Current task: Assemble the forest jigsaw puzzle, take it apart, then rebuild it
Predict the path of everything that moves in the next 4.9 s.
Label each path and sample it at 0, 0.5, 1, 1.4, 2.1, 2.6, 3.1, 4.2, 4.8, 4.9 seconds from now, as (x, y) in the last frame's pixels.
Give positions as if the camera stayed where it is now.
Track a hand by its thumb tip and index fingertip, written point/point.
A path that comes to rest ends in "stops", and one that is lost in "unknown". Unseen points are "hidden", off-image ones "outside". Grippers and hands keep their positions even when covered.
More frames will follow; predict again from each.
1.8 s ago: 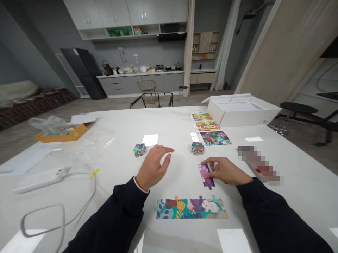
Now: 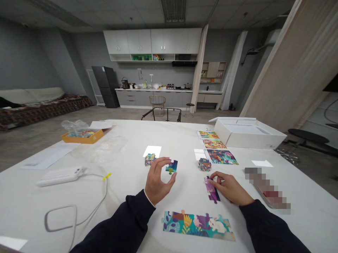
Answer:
purple puzzle section: (212, 189) (212, 189) (212, 189) (212, 189) (212, 188) (211, 187) (213, 187) (223, 189) (222, 188) (224, 191)
navy and teal puzzle piece with green leaves: (172, 167) (192, 191) (200, 191) (214, 208) (218, 209) (216, 207) (217, 204) (230, 208) (231, 210) (232, 210)
left hand: (172, 172)/(172, 163) (194, 195)/(194, 189) (197, 196)/(198, 190) (212, 220)/(214, 210) (218, 218)/(219, 214) (214, 211)/(219, 208) (215, 209)/(220, 205) (227, 212)/(232, 213) unknown
right hand: (209, 179)/(211, 180) (196, 185)/(194, 185) (200, 183)/(199, 185) (214, 190)/(219, 189) (214, 193)/(216, 189) (213, 191)/(216, 188) (215, 189)/(217, 185) (224, 192)/(219, 184) stops

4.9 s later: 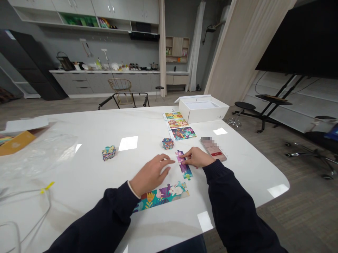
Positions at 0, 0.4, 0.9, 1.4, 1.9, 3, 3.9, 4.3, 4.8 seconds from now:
teal puzzle piece with yellow leaves: (109, 151) (107, 150) (108, 150) (123, 154) (146, 170) (194, 184) (194, 184) (193, 188) (194, 187)
left hand: (168, 167)/(175, 164) (110, 153)/(110, 146) (111, 154)/(107, 144) (125, 159)/(119, 151) (146, 176)/(146, 174) (194, 192)/(193, 191) (193, 193)/(192, 191) (180, 195)/(186, 188) (192, 210)/(196, 195)
right hand: (183, 164)/(180, 158) (182, 164)/(182, 160) (179, 154)/(183, 152) (177, 152)/(180, 156) (177, 156)/(179, 158) (179, 166)/(183, 162) stops

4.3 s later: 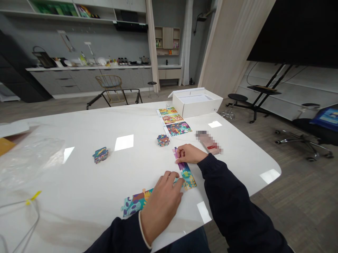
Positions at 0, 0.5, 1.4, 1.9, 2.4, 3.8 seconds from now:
left hand: (178, 191)/(184, 184) (190, 205)/(194, 190) (192, 202)/(197, 187) (194, 204)/(198, 185) (193, 206)/(199, 187) (103, 156)/(100, 150)
right hand: (176, 164)/(180, 159) (176, 164)/(180, 159) (176, 165)/(180, 160) (175, 164)/(180, 160) (206, 129)/(207, 135) (166, 150)/(178, 155)

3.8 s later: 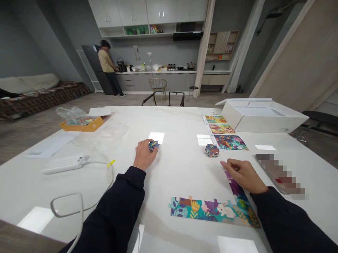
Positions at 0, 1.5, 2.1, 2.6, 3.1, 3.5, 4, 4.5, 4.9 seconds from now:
blue puzzle piece with yellow streak: (153, 145) (200, 168) (199, 168) (199, 168) (199, 168) (193, 157) stops
left hand: (155, 148)/(154, 142) (201, 176)/(201, 166) (201, 176)/(201, 167) (202, 177)/(201, 167) (198, 174)/(200, 165) (192, 163)/(194, 155) stops
right hand: (221, 163)/(234, 175) (230, 161)/(232, 165) (214, 163)/(211, 161) (209, 162)/(206, 154) (220, 161)/(219, 162) (229, 156)/(232, 163) (231, 160)/(230, 162) stops

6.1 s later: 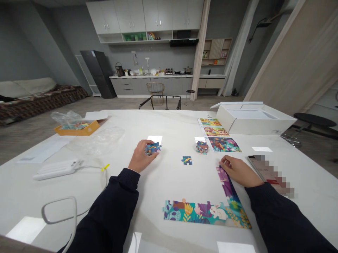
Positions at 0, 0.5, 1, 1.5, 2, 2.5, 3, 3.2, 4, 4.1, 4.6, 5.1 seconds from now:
blue puzzle piece with purple tip: (154, 148) (194, 161) (195, 160) (196, 161) stops
blue and turquoise puzzle piece: hidden (149, 148) (149, 148) (149, 148) (149, 148) (149, 148) (148, 148) (148, 148) (149, 148) (149, 148) (149, 149) (167, 153)
left hand: (157, 153)/(155, 145) (199, 168)/(195, 159) (200, 169)/(197, 162) (199, 168)/(199, 162) (192, 166)/(194, 155) (191, 165)/(193, 158) (151, 150)/(152, 142) (148, 151)/(149, 144) (149, 152)/(150, 144) (149, 152)/(151, 144) (149, 151)/(149, 144) (165, 158)/(163, 150)

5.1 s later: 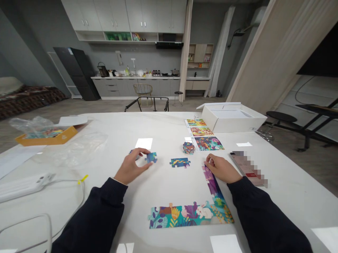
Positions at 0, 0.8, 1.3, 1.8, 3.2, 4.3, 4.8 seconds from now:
blue and turquoise puzzle piece: (152, 157) (167, 174) (174, 171) (188, 166) (205, 160) (202, 159) (201, 159)
left hand: (151, 162)/(148, 154) (166, 182)/(166, 169) (172, 176)/(172, 167) (186, 174)/(187, 168) (199, 172)/(206, 167) (201, 167)/(201, 159) (198, 165)/(200, 158)
right hand: (207, 163)/(208, 164) (207, 163)/(208, 164) (206, 162)/(208, 164) (208, 162)/(208, 163) (207, 160)/(208, 158) (203, 157)/(206, 155) (202, 158)/(208, 155)

